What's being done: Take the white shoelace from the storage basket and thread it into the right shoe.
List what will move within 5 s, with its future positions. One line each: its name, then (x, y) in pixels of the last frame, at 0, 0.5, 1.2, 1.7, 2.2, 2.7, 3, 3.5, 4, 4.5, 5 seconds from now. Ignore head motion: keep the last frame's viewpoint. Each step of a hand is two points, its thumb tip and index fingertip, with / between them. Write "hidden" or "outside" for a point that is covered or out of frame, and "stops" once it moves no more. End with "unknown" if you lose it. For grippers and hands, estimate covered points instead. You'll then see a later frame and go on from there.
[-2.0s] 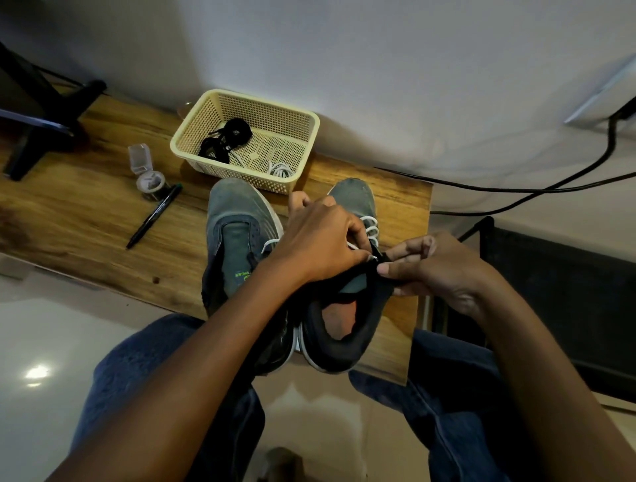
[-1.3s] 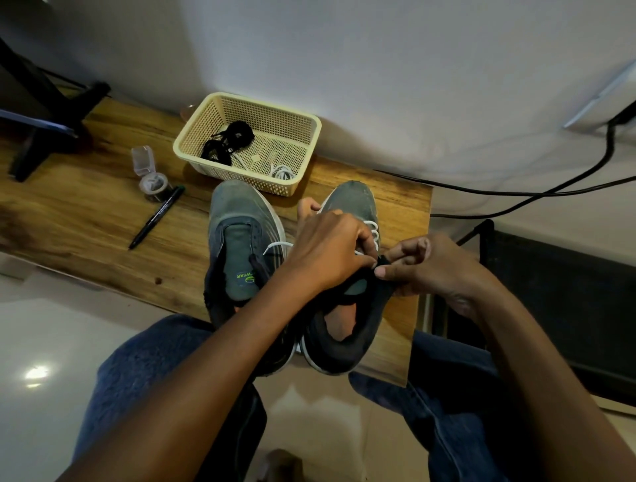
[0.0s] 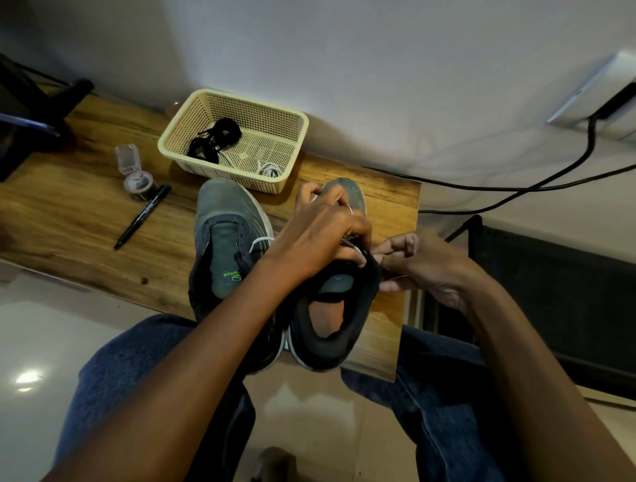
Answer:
grey sneaker with black collar: (338, 281) (338, 282) (337, 272) (337, 273) (330, 275) (325, 282) stops
white shoelace: (352, 244) (353, 246) (340, 234) (340, 234) (331, 233) (325, 228) (327, 228) (328, 229) (320, 235) stops
left hand: (372, 263)/(370, 242) (370, 262)/(371, 240) (337, 269)/(325, 205) (341, 270)/(318, 213) (312, 262)/(305, 260) (302, 261)/(299, 259) (297, 261)/(304, 259) (302, 264)/(304, 259) (303, 265)/(307, 259) stops
right hand: (373, 261)/(368, 263) (371, 259)/(369, 261) (417, 209)/(403, 216) (428, 185)/(424, 181) (325, 257)/(323, 252) (312, 264)/(312, 266) (317, 266)/(315, 265) (318, 262)/(316, 265) (319, 268)/(329, 254) stops

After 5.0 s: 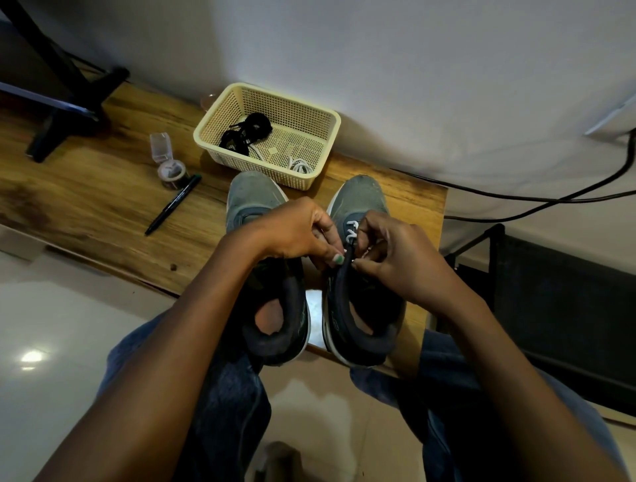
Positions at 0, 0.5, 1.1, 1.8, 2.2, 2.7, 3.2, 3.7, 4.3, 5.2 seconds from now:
white shoelace: (353, 231) (356, 232) (358, 231) (356, 233) (357, 231) (358, 230) (359, 230) (359, 231) (360, 241) (363, 240)
left hand: (338, 260)/(341, 254) (335, 259)/(338, 254) (331, 261)/(336, 255) (335, 260)/(341, 254) (330, 260)/(338, 256) (327, 256)/(336, 257) (328, 258)/(335, 259) (327, 263)/(335, 258) (327, 253)/(329, 252) (327, 237)/(315, 244)
right hand: (354, 264)/(361, 249) (357, 264)/(379, 245) (356, 264)/(386, 243) (356, 263)/(380, 247) (356, 261)/(384, 246) (352, 261)/(380, 250) (352, 265)/(380, 254) (352, 262)/(381, 252) (372, 267)/(377, 242) (371, 238)/(391, 231)

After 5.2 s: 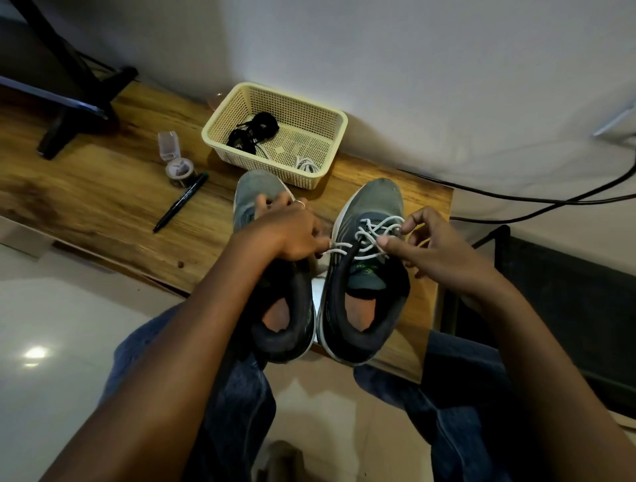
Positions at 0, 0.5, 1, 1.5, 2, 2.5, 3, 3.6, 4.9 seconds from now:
grey sneaker with black collar: (366, 270) (368, 270) (377, 279) (381, 285) (380, 285) (382, 285) (380, 288) (378, 280) (377, 280)
white shoelace: (370, 240) (373, 239) (398, 233) (399, 233) (399, 232) (399, 233) (396, 232) (391, 235) (387, 246)
left hand: (335, 236)/(322, 242) (383, 181)/(368, 184) (401, 250)/(398, 249) (412, 253)/(405, 253) (418, 255)/(407, 251) (412, 255)/(407, 255) (408, 249)/(398, 256) (414, 263)/(406, 250) (416, 273)/(412, 244)
right hand: (378, 237)/(398, 230) (393, 213)/(395, 228) (402, 267)/(405, 262) (409, 265)/(405, 259) (408, 259)/(414, 254) (410, 260)/(419, 254) (412, 260)/(419, 253) (414, 263)/(419, 253) (416, 273)/(414, 268)

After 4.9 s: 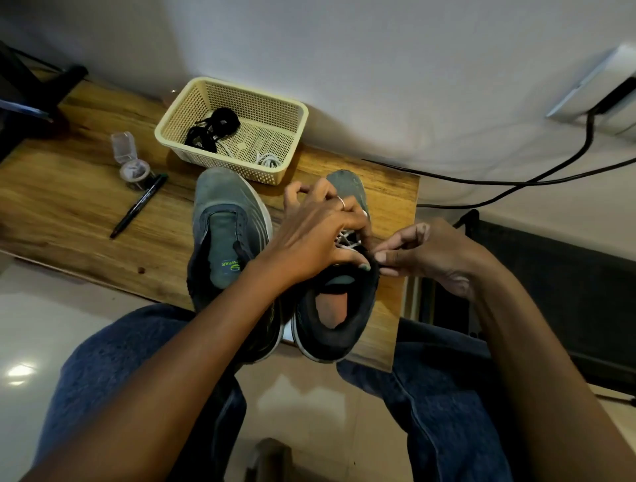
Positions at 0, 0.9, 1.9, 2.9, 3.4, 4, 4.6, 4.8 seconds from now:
white shoelace: (347, 238) (350, 235) (357, 232) (358, 232) (355, 221) (356, 223) (357, 222) (350, 244)
left hand: (376, 263)/(372, 234) (371, 262)/(368, 241) (360, 257)/(351, 254) (364, 260)/(355, 260) (365, 249)/(357, 249) (371, 251)/(360, 252) (371, 255)/(366, 251) (373, 258)/(371, 233)
right hand: (376, 263)/(374, 258) (369, 270)/(369, 261) (367, 271)/(370, 262) (366, 281)/(370, 274) (373, 267)/(375, 253) (372, 269)/(372, 258) (371, 270)/(372, 259) (370, 274)/(372, 261)

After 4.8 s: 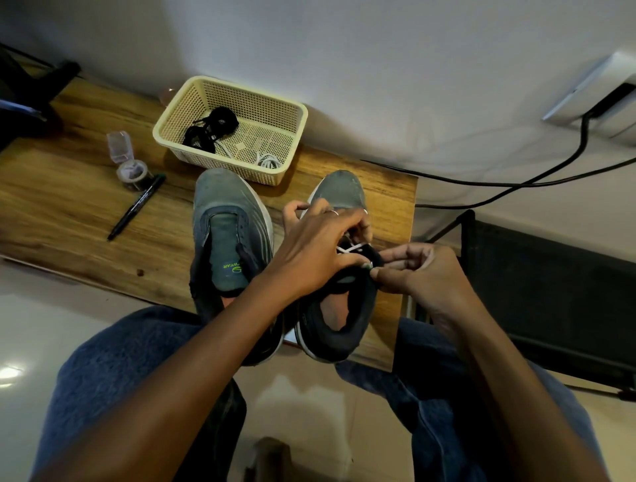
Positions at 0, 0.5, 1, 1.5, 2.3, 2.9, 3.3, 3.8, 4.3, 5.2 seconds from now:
left hand: (375, 260)/(373, 235) (375, 262)/(384, 248) (373, 260)/(380, 247) (376, 257)/(380, 242) (303, 204)/(315, 195) (330, 212)/(330, 211) (328, 216)/(333, 209) (329, 216)/(333, 209) (331, 220)/(313, 236) (325, 211)/(320, 226)
right hand: (372, 276)/(374, 262) (370, 277)/(377, 266) (369, 279)/(375, 266) (377, 253)/(373, 259) (378, 213)/(373, 217) (366, 218)/(377, 212) (368, 223)/(369, 224) (364, 228)/(365, 228) (364, 226)/(362, 209) (361, 222)/(360, 211)

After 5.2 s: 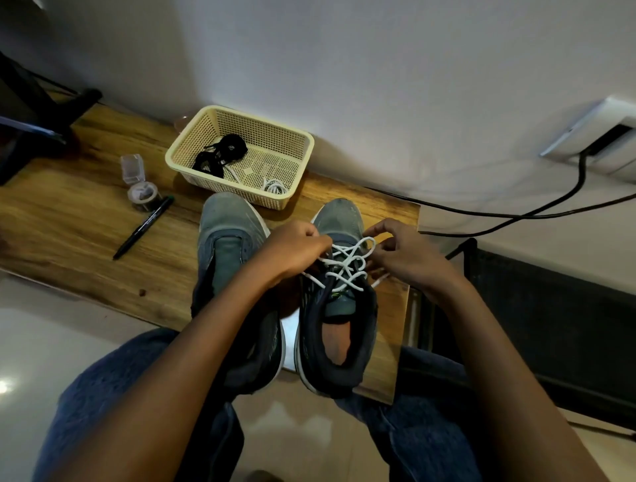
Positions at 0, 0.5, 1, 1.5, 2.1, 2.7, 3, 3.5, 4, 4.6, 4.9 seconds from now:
left hand: (328, 238)/(323, 252) (328, 244)/(330, 245) (327, 254)/(329, 247) (326, 255)/(329, 248) (324, 254)/(327, 247) (319, 273)/(326, 264) (324, 258)/(328, 254) (325, 246)/(330, 240) (327, 247)/(336, 240) (317, 271)/(321, 266) (314, 275)/(323, 267)
right hand: (363, 250)/(362, 238) (361, 260)/(369, 264) (364, 263)/(365, 258) (358, 268)/(362, 265) (357, 268)/(359, 267) (364, 265)/(365, 269) (364, 263)/(366, 268) (365, 262)/(366, 268) (364, 263)/(365, 270) (361, 279)/(358, 276) (369, 272)/(369, 272)

